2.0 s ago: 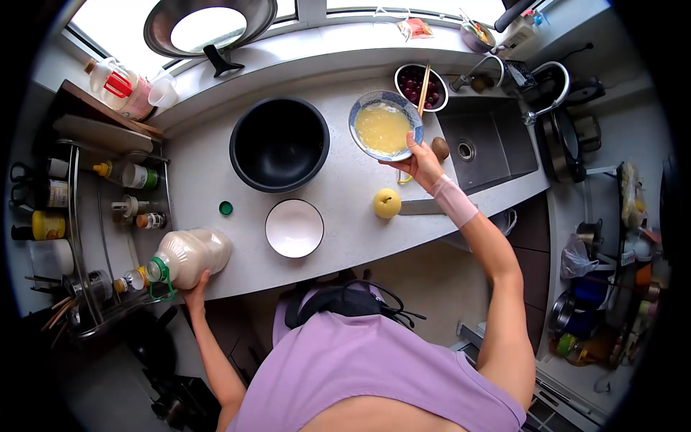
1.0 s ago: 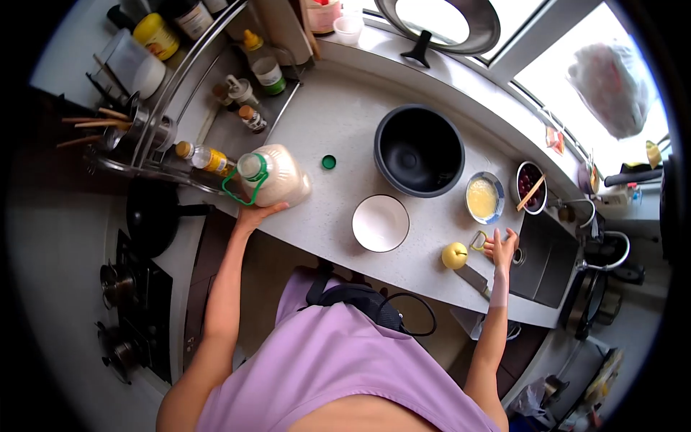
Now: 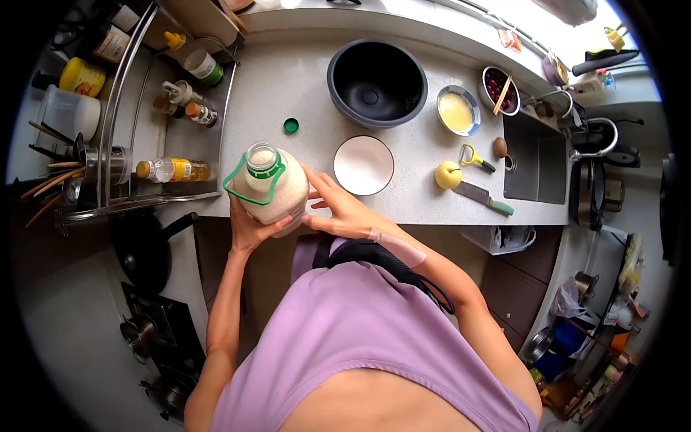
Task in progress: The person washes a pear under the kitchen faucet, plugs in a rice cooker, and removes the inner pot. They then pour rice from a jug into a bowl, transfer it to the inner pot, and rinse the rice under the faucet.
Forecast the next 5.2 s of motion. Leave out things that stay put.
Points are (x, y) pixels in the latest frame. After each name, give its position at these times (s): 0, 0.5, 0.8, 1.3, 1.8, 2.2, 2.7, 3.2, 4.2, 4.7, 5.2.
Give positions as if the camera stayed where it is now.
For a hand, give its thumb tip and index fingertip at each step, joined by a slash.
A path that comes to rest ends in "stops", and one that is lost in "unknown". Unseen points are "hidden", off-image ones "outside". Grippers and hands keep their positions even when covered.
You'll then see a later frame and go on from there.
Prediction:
plastic rice jug with green handle: (272, 189) (314, 206) (308, 205) (315, 202) (306, 212) (305, 214) (303, 217) (301, 218) (301, 218) (298, 195) (239, 151)
left hand: (289, 217)/(249, 174) (324, 235)/(293, 183) (321, 236)/(287, 185) (324, 232)/(300, 174) (323, 231)/(302, 175) (323, 232)/(299, 178) (324, 234)/(298, 181) unknown
right hand: (308, 220)/(301, 165) (350, 201)/(334, 202) (335, 204)/(326, 195) (335, 195)/(330, 198) (346, 188)/(321, 200) unknown

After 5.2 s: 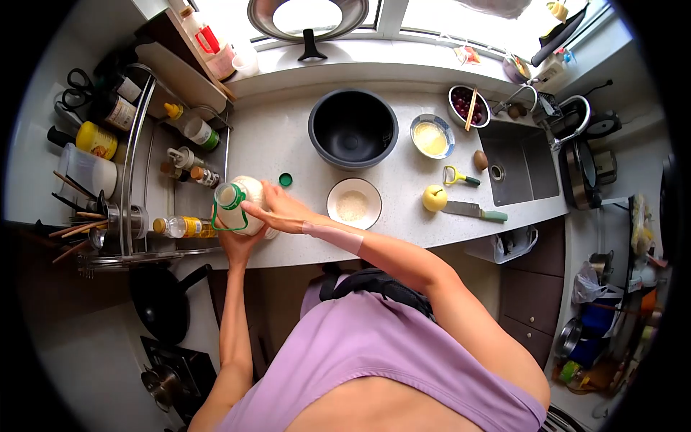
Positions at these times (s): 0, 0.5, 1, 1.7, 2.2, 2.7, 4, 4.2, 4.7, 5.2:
white bowl with dark rim and pattern: (354, 203) (354, 205) (353, 199) (353, 107) (368, 98) (383, 96) (375, 96) (377, 98) (375, 97) (370, 95)
left hand: (269, 225)/(224, 201) (264, 233)/(219, 213) (277, 269)/(251, 262) (286, 277)/(275, 268) (294, 270)/(287, 260) (309, 218)/(314, 208) (365, 119)/(372, 113) (358, 129)/(367, 124) (353, 141)/(349, 136) (356, 122)/(371, 98)
right hand: (245, 205)/(262, 183) (366, 214)/(378, 202) (376, 217)/(370, 193) (383, 104)/(372, 90) (388, 107)/(393, 85) (395, 116)/(399, 105) (393, 109)/(400, 87) (396, 109)/(401, 84) (395, 108)/(398, 81) (394, 108)/(395, 81)

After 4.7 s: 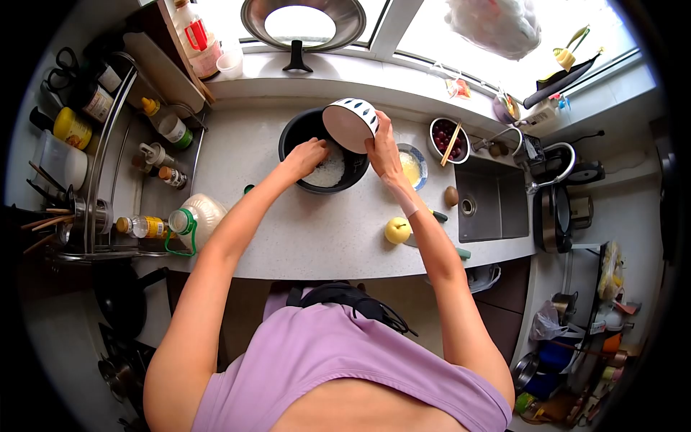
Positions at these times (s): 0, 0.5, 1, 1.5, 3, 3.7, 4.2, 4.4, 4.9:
white bowl with dark rim and pattern: (351, 124) (346, 122) (351, 123) (351, 124) (366, 129) (430, 120) (378, 119) (277, 117) (240, 145)
left hand: (323, 163)/(319, 158) (329, 146)/(347, 124) (326, 165)/(332, 156) (321, 166)/(333, 154) (376, 176)/(380, 151) (314, 166)/(335, 155) (335, 180)/(341, 163) (319, 213)/(322, 198) (240, 290)/(234, 279)
right hand: (371, 138)/(379, 111) (369, 138)/(375, 111) (373, 137)/(381, 110) (373, 139)/(380, 112) (394, 134)/(389, 129) (447, 129)/(438, 129) (394, 135)/(379, 135) (294, 134)/(285, 133) (247, 159)/(255, 151)

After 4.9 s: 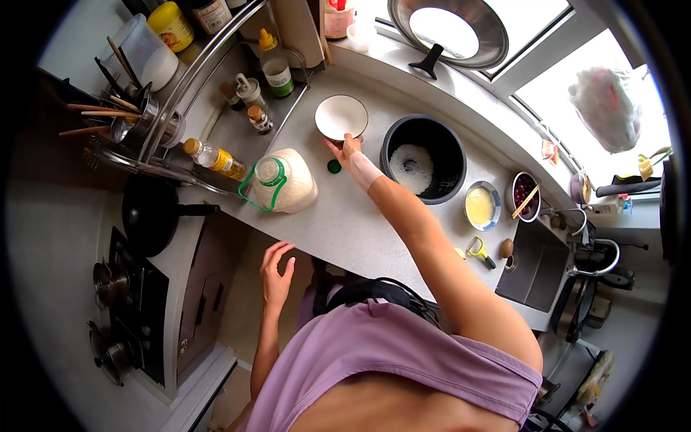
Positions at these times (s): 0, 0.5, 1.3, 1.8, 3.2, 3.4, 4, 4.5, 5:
plastic rice jug with green handle: (283, 181) (284, 181) (283, 182) (287, 175) (343, 256) stops
black rice cooker inner pot: (423, 159) (423, 159) (399, 225) stops
left hand: (293, 260)/(291, 247) (292, 215)/(265, 180) (293, 211)/(286, 185) (299, 209)/(285, 174) (330, 278)/(336, 213) (335, 278)/(340, 213) stops
right hand: (343, 134)/(352, 130) (423, 200)/(410, 202) (419, 258)/(415, 258) (417, 240)/(419, 225) (362, 252)/(361, 241) (367, 251)/(359, 243) (371, 247)/(357, 243) (370, 247)/(354, 244) (369, 249)/(362, 242)

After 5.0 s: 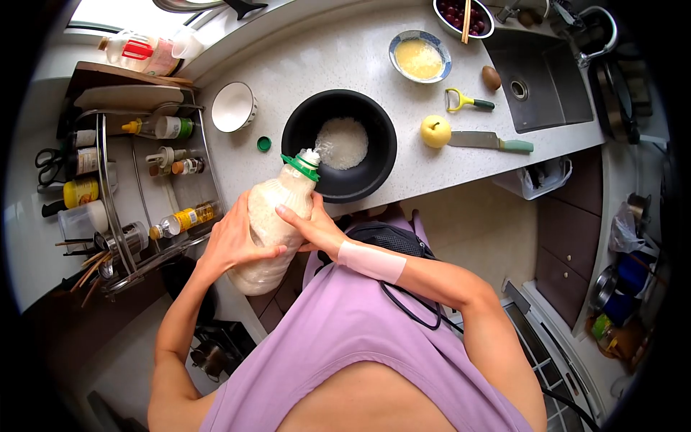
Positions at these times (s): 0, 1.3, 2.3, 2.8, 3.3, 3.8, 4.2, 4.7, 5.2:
plastic rice jug with green handle: (274, 224) (216, 179) (226, 178) stops
black rice cooker inner pot: (339, 146) (339, 146) (517, 167) (589, 120) (549, 83) (558, 71) (561, 73) (570, 72) (567, 68)
left hand: (283, 248)/(251, 190) (238, 190)/(198, 190) (499, 208)/(497, 202) (581, 143)/(567, 136) (549, 108)/(530, 103) (559, 96)/(546, 93) (561, 97)/(547, 93) (570, 92)/(554, 84) (566, 91)/(553, 85)
right hand: (280, 206)/(304, 192) (238, 184)/(222, 141) (573, 215)/(567, 197) (603, 138)/(596, 122) (579, 42)/(572, 45) (572, 35)/(566, 35) (569, 39)/(566, 39) (597, 75)/(597, 60) (590, 66)/(586, 58)

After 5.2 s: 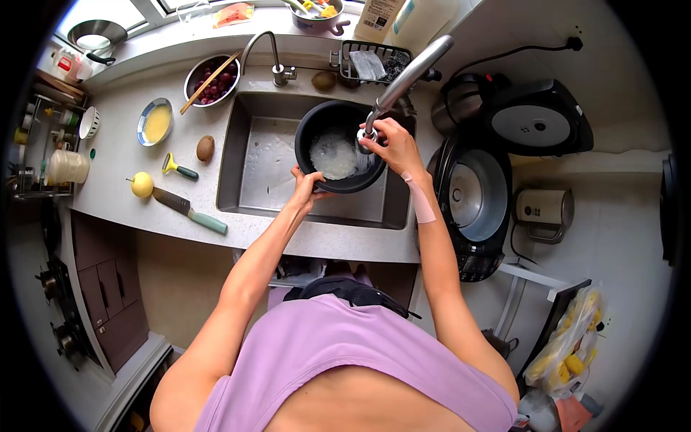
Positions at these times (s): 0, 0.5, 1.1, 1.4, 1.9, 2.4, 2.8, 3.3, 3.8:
black rice cooker inner pot: (340, 147) (340, 147) (341, 150) (352, 160) (352, 158) (341, 148) (338, 152) (311, 177) (293, 209)
left hand: (323, 177)/(308, 167) (325, 178)/(309, 167) (326, 181)/(311, 169) (332, 188)/(315, 170) (332, 187)/(316, 171) (324, 179)/(309, 166) (318, 182)/(303, 171) (275, 196)/(264, 181) (252, 207)/(252, 189)
right hand: (362, 143)/(364, 131) (347, 143)/(348, 129) (355, 168)/(362, 135) (331, 175)/(346, 153) (329, 189)/(330, 168) (396, 127)/(411, 121) (390, 125)/(412, 111) (352, 189)/(357, 184) (337, 222)/(341, 213)

